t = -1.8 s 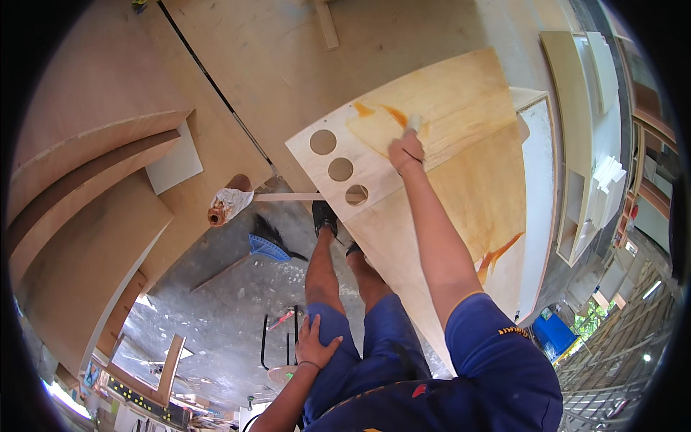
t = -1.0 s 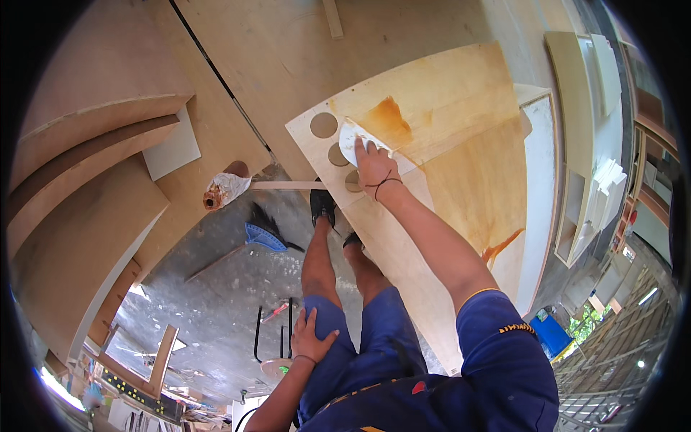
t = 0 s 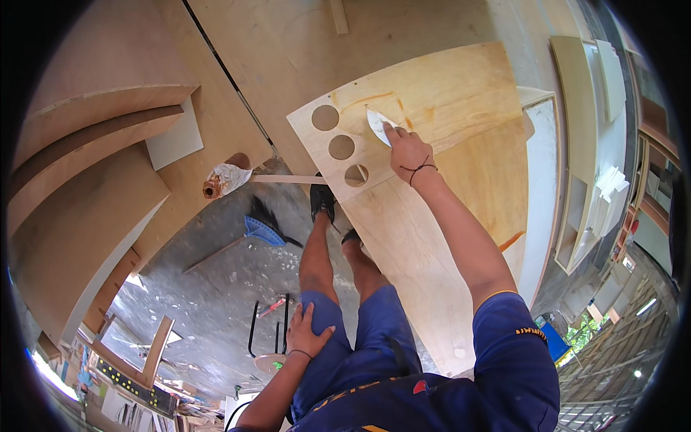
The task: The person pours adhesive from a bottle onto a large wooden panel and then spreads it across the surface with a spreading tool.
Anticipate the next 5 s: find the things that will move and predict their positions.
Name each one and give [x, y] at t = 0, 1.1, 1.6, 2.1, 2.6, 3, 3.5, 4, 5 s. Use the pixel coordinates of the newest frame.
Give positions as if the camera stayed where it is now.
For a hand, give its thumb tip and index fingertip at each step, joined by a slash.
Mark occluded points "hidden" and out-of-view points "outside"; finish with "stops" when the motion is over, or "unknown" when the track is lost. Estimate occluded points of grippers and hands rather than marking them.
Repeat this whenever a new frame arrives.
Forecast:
white plastic glue spreader: [381, 126] [405, 166] [381, 156] [387, 186] [383, 202] [403, 198] [330, 205] [358, 181] [354, 177]
right hand: [394, 151]/[387, 127] [410, 185]/[398, 166] [392, 172]/[379, 152] [394, 203]/[384, 183] [379, 226]/[384, 200] [391, 224]/[399, 201] [335, 229]/[335, 205] [378, 195]/[353, 181] [371, 191]/[348, 175]

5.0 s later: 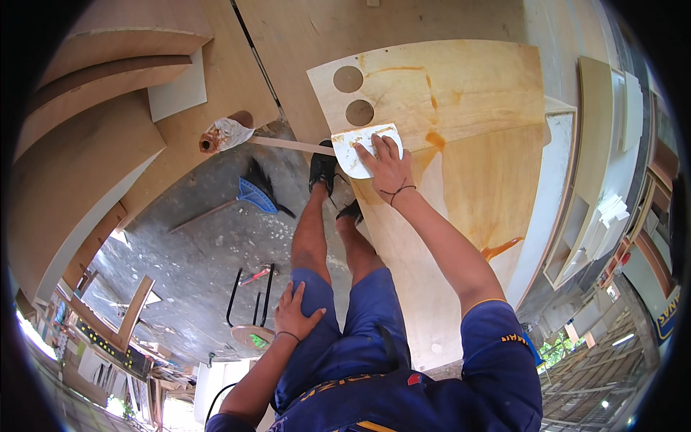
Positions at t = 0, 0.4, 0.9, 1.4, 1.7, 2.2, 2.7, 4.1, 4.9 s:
white plastic glue spreader: [365, 149] [365, 151] [387, 166] [347, 161] [346, 153] [348, 154] [331, 129] [368, 117] [364, 119]
right hand: [380, 166]/[359, 145] [375, 168]/[361, 147] [405, 193]/[393, 164] [339, 186]/[354, 159] [340, 181]/[354, 152] [340, 183]/[354, 153] [327, 164]/[339, 132] [381, 137]/[361, 113] [378, 137]/[359, 115]

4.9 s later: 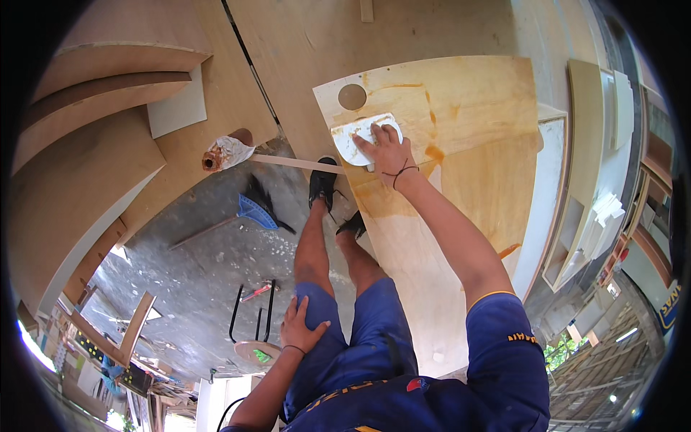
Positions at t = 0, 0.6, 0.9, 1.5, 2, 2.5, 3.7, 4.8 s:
white plastic glue spreader: [364, 137] [317, 111] [327, 110] [453, 119] [351, 74] [343, 93] [429, 146] [382, 127]
right hand: [378, 154]/[359, 133] [312, 137]/[322, 109] [325, 145]/[335, 115] [435, 133]/[446, 123] [352, 93]/[359, 83] [326, 111]/[344, 87] [430, 171]/[424, 140] [396, 141]/[374, 128]

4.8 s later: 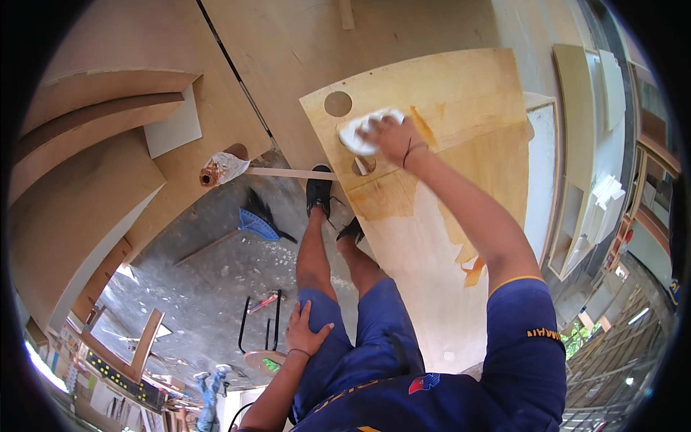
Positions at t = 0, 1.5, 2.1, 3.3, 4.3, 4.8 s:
white plastic glue spreader: [367, 131] [384, 212] [482, 150] [381, 177] [425, 221] [412, 128]
left hand: [332, 327]/[308, 302] [330, 326]/[306, 300] [330, 325]/[308, 299] [327, 329]/[309, 300] [327, 329]/[311, 299] [317, 330]/[301, 301]
right hand: [382, 143]/[360, 132] [392, 224]/[380, 211] [467, 153]/[470, 151] [375, 196]/[371, 178] [412, 234]/[418, 215] [406, 150]/[404, 134]

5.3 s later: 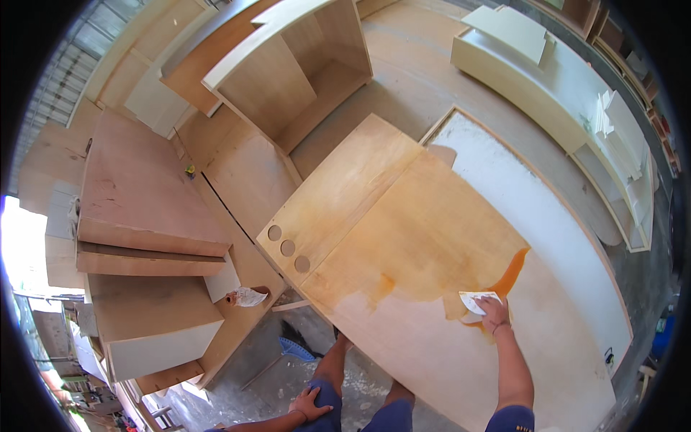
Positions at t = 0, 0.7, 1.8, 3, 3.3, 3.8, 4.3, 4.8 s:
white plastic glue spreader: [477, 301] [439, 277] [392, 297] [481, 256] [427, 294] [381, 327] [497, 303] [361, 374]
left hand: [332, 409]/[316, 388] outside/[348, 414] outside/[345, 417] outside/[368, 426] outside/[366, 429] unknown
right hand: [483, 309]/[477, 298] [436, 293]/[439, 276] [395, 313]/[392, 297] [473, 258]/[478, 256] [442, 305]/[428, 298] [385, 339]/[381, 323] [494, 312]/[495, 300] [374, 383]/[364, 373]

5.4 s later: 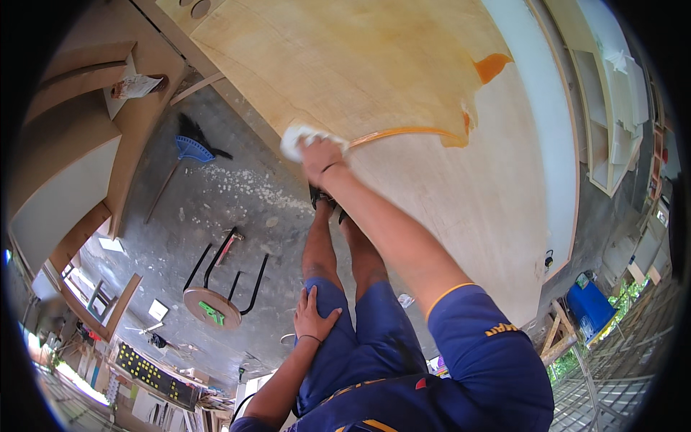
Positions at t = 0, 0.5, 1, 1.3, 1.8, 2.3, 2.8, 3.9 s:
white plastic glue spreader: [304, 141] [468, 122] [300, 194] [438, 132] [295, 219] [396, 156] [453, 150] [392, 204]
left hand: [338, 311]/[313, 288] [292, 275]/[287, 271] [282, 283]/[281, 279] [284, 295]/[285, 291] [309, 317]/[311, 315] [321, 327]/[322, 323] [315, 321]/[311, 318] [343, 329]/[337, 324]
right hand: [308, 155]/[304, 138] [469, 134]/[469, 116] [301, 208]/[295, 191] [442, 145]/[438, 126] [310, 228]/[303, 210] [400, 177]/[397, 154] [456, 170]/[453, 148] [401, 222]/[397, 203]

